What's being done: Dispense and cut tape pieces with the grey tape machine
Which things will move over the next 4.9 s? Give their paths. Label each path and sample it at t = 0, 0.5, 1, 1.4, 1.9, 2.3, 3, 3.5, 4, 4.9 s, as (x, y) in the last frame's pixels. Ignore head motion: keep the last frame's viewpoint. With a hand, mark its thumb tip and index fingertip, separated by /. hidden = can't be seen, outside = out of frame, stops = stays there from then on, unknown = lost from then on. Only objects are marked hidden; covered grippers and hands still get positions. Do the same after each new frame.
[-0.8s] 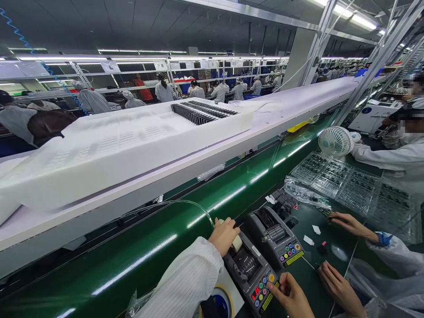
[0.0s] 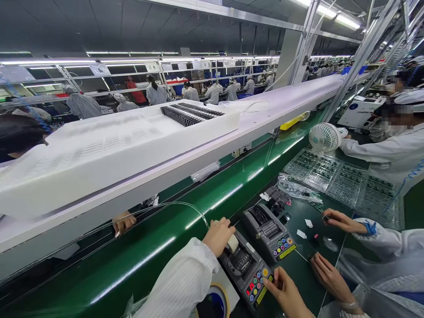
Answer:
right hand: (265, 277)/(276, 283) (264, 279)/(275, 285) (286, 221)/(281, 230) (259, 275)/(274, 280) (261, 276)/(272, 280) (270, 279)/(271, 284) unknown

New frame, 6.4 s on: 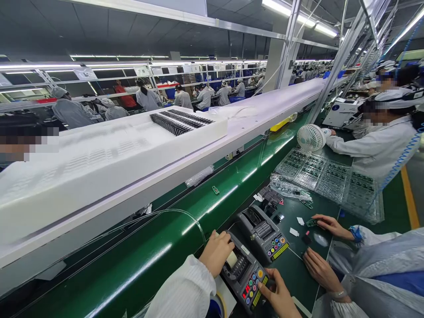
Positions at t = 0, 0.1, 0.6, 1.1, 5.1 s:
left hand: (222, 256)/(230, 256) (223, 255)/(230, 257) (224, 249)/(233, 253) (209, 238)/(221, 235) unknown
right hand: (260, 276)/(263, 275) (260, 277)/(263, 275) (274, 280)/(270, 282) (267, 282)/(265, 282) (242, 249)/(236, 241)

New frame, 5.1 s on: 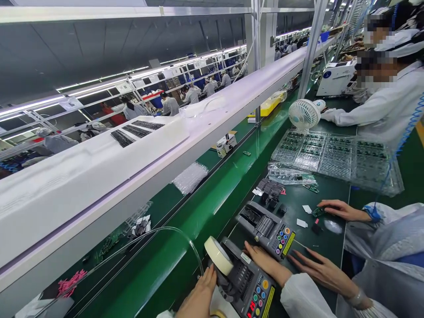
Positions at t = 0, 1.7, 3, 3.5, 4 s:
right hand: (246, 256)/(241, 247) (293, 261)/(278, 256) (306, 269)/(290, 261) unknown

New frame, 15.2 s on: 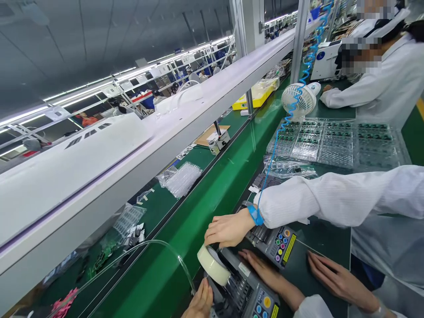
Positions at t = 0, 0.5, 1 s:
left hand: (199, 307)/(212, 288) (206, 310)/(213, 286) outside/(262, 303)
right hand: (318, 277)/(303, 263) (218, 249)/(208, 244) (261, 277)/(255, 264)

